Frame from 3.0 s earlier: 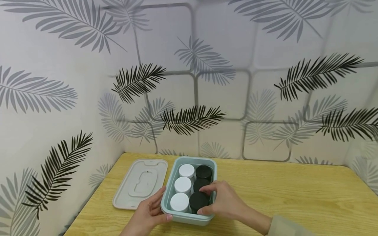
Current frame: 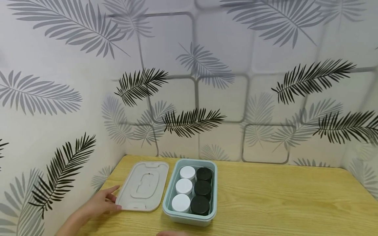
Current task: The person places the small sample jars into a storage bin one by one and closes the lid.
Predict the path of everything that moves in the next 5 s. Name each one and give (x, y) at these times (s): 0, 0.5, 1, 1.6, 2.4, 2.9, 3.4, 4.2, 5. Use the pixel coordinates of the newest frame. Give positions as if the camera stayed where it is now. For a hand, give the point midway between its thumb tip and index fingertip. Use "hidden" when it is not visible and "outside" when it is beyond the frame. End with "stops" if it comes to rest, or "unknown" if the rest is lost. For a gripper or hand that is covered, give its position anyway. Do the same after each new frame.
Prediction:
white plastic bin lid: (144, 186) (142, 187) (137, 193) (132, 200) (121, 201) (131, 187) (160, 168) (185, 167) (189, 168)
left hand: (127, 189) (125, 192) (119, 196) (115, 201) (101, 205) (110, 192) (138, 174) (164, 170) (166, 172)

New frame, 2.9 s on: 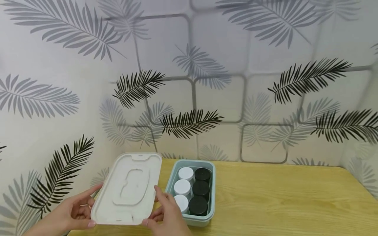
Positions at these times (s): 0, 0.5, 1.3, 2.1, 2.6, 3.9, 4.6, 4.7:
white plastic bin lid: (129, 188) (157, 169) (182, 168) (186, 169) (188, 171) (192, 167) stops
left hand: (108, 193) (135, 175) (162, 171) (164, 173) (164, 175) (169, 164) (167, 162) (167, 161)
right hand: (153, 195) (179, 174) (204, 170) (212, 147) (211, 147) (216, 140) (218, 135) (218, 136)

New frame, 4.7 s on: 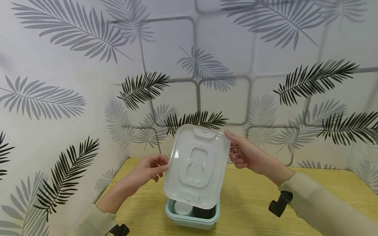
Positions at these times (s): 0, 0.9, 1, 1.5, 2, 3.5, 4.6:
white plastic bin lid: (197, 166) (194, 158) (195, 158) (196, 168) (192, 176) (194, 188) (194, 188)
left hand: (172, 163) (174, 157) (174, 158) (174, 166) (172, 174) (174, 185) (174, 183)
right hand: (223, 138) (215, 150) (217, 152) (218, 170) (213, 183) (215, 195) (214, 193)

